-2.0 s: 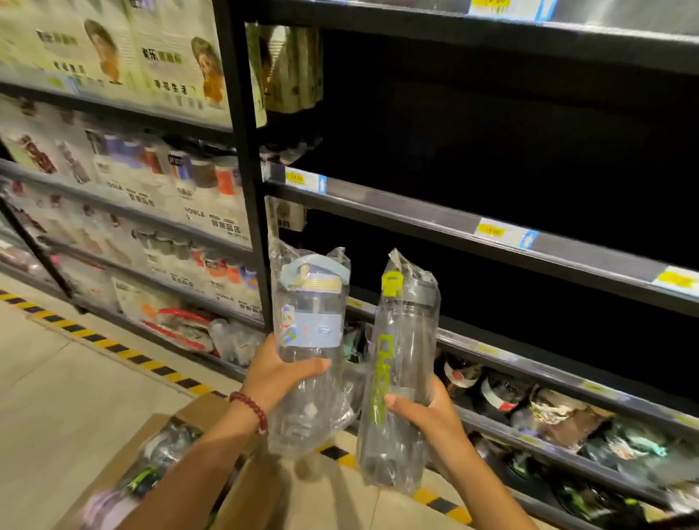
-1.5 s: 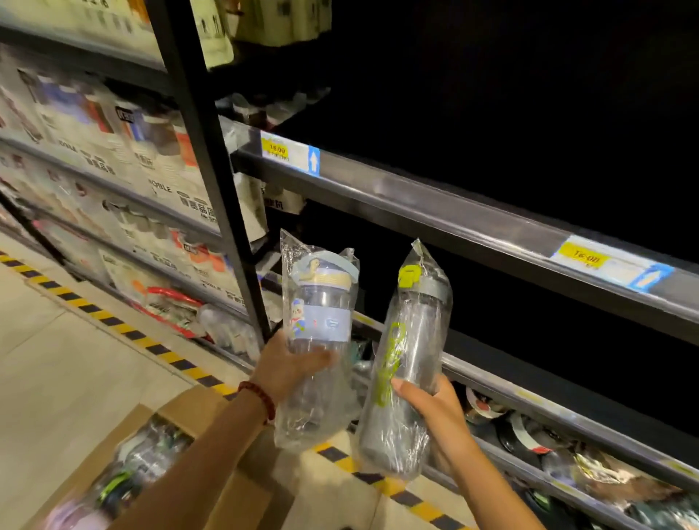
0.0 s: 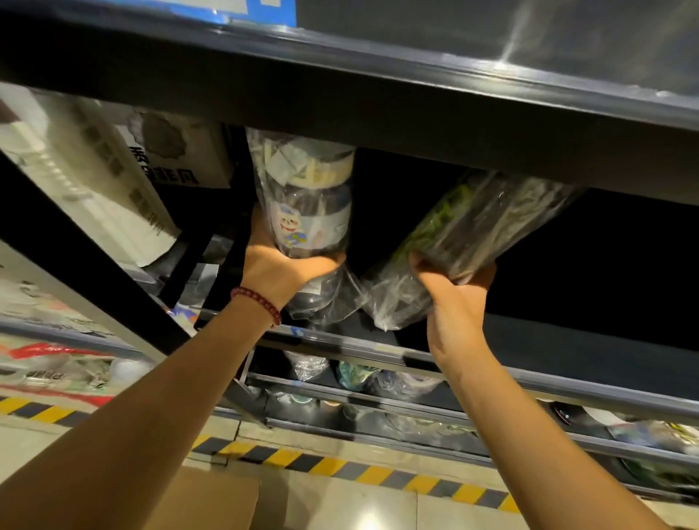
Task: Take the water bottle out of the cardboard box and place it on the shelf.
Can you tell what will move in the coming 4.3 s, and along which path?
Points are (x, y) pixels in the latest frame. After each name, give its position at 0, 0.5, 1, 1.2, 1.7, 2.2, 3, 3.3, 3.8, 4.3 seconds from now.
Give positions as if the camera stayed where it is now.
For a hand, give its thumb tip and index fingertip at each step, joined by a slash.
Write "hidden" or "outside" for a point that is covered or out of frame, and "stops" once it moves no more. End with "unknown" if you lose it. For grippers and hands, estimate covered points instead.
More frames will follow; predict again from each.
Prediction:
clear bottle with blue cartoon band: (308, 226) (311, 237) (307, 209) (308, 195) (311, 180) (309, 216) (309, 216) hidden hidden hidden
gray bottle with lime latch and lettering: (464, 240) (408, 234) (395, 209) (388, 198) (385, 184) (374, 234) (374, 234) hidden hidden hidden
left hand: (348, 248)/(305, 233) (342, 295)/(294, 229) (325, 262)/(291, 244) (328, 247)/(297, 216) (329, 233)/(294, 199) (332, 290)/(298, 245) outside unknown
right hand: (404, 264)/(445, 244) (358, 292)/(385, 275) (357, 266)/(395, 240) (353, 240)/(398, 216) (351, 231)/(404, 202) (418, 310)/(442, 284) outside unknown

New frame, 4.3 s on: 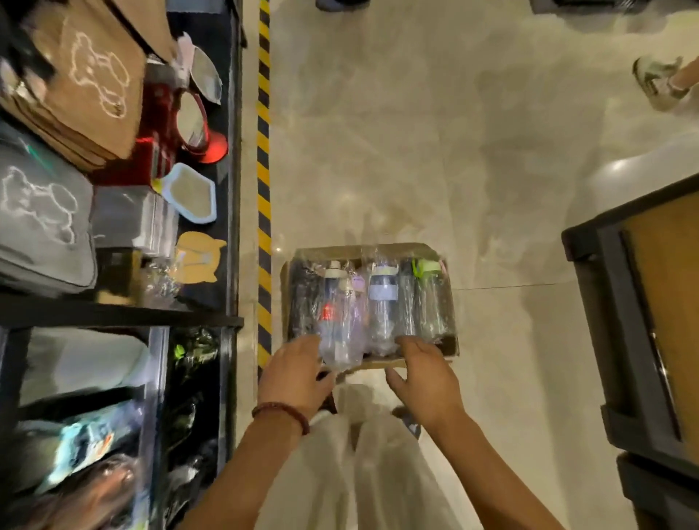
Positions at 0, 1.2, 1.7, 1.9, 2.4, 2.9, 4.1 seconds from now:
clear bottle with purple latch and lettering: (347, 319) (348, 319) (345, 324) (346, 319) (324, 276) (260, 313) outside
blue bottle with cream handle: (382, 306) (379, 300) (378, 305) (386, 307) (398, 281) (429, 297) outside
left hand: (334, 361)/(321, 327) (366, 318)/(336, 309) (360, 321)/(333, 312) (365, 317)/(339, 308) (349, 276)/(329, 256) (317, 329)/(266, 285) outside
right hand: (389, 361)/(393, 333) (366, 308)/(389, 298) (367, 314)/(382, 310) (373, 320)/(390, 306) (373, 308)/(404, 275) (388, 345)/(444, 275) outside

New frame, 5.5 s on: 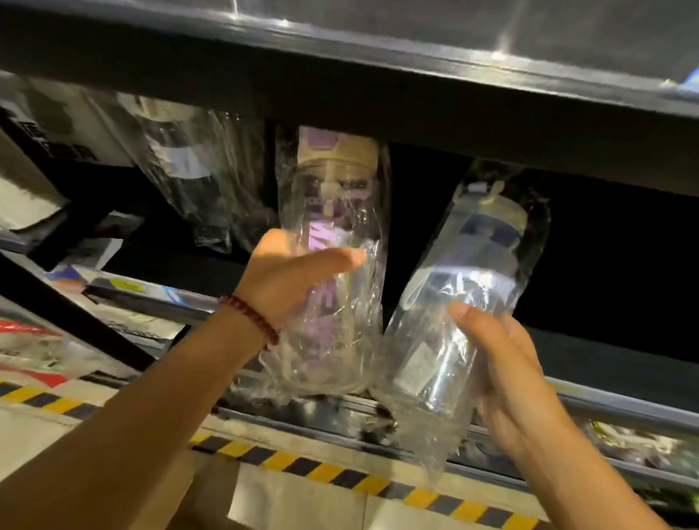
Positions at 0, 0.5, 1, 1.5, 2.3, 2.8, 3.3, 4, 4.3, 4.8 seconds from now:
clear bottle with purple latch and lettering: (331, 260) (335, 240) (339, 224) (336, 220) (331, 182) (327, 200) (347, 221) hidden hidden hidden
blue bottle with cream handle: (459, 301) (444, 266) (434, 241) (428, 238) (415, 192) (404, 217) (434, 239) hidden hidden hidden

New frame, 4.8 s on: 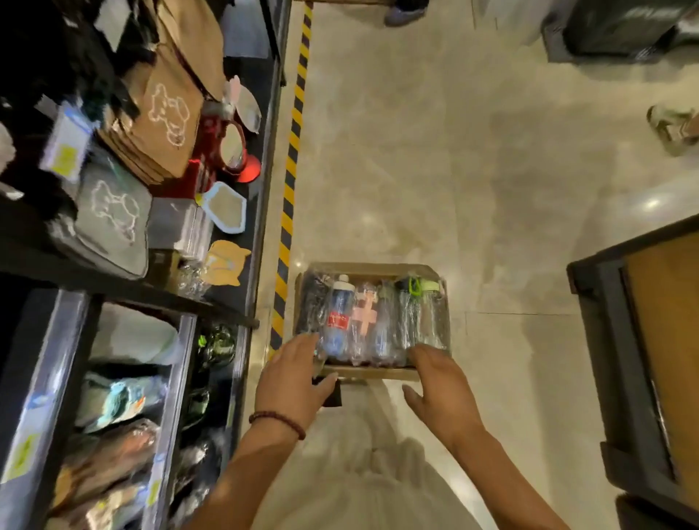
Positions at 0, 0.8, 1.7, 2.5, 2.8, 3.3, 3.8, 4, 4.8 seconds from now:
dark bottle with white and orange latch: (313, 306) (313, 306) (310, 329) (322, 262) (304, 250) (294, 271) (296, 520) outside outside
gray bottle with black lid and green handle: (410, 315) (410, 315) (395, 326) (411, 276) (423, 291) (454, 295) (445, 446) outside outside
left hand: (337, 362)/(317, 322) (334, 324)/(305, 315) (327, 331)/(308, 330) (338, 278)/(321, 254) (329, 278)/(302, 247) (333, 333)/(281, 266) outside outside unknown
right hand: (407, 403)/(406, 369) (395, 316)/(412, 304) (382, 324)/(399, 324) (387, 278)/(414, 269) (390, 297)/(420, 278) (429, 317)/(445, 276) (450, 511)/(417, 408) outside/(363, 520) outside

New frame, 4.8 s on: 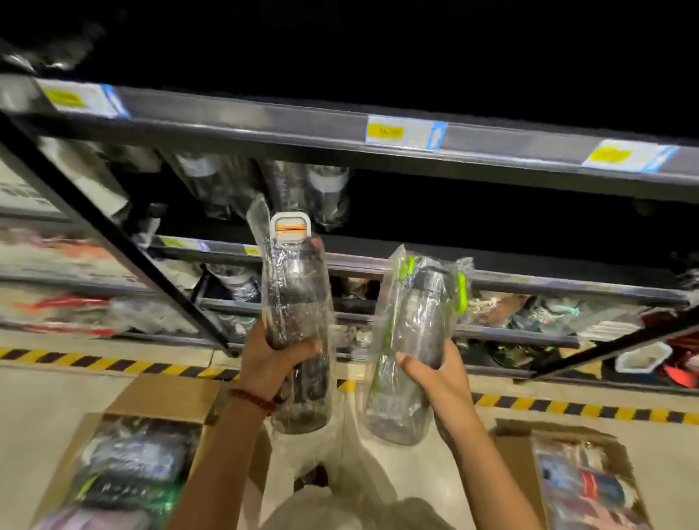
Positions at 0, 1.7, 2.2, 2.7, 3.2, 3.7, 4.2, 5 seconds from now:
dark bottle with white and orange latch: (296, 325) (141, 186) (145, 185) (150, 183) (177, 185) (186, 194) (194, 197) (190, 191)
gray bottle with black lid and green handle: (412, 350) (318, 218) (317, 210) (288, 194) (267, 192) (253, 198) (250, 197) (255, 193)
left hand: (323, 344)/(298, 318) (195, 195)/(176, 201) unknown
right hand: (391, 357)/(414, 329) (290, 217)/(311, 216) (283, 203)/(320, 203) (241, 202)/(292, 196) (224, 212)/(277, 199) (230, 223)/(251, 204) (231, 223)/(248, 211) (237, 225)/(254, 209)

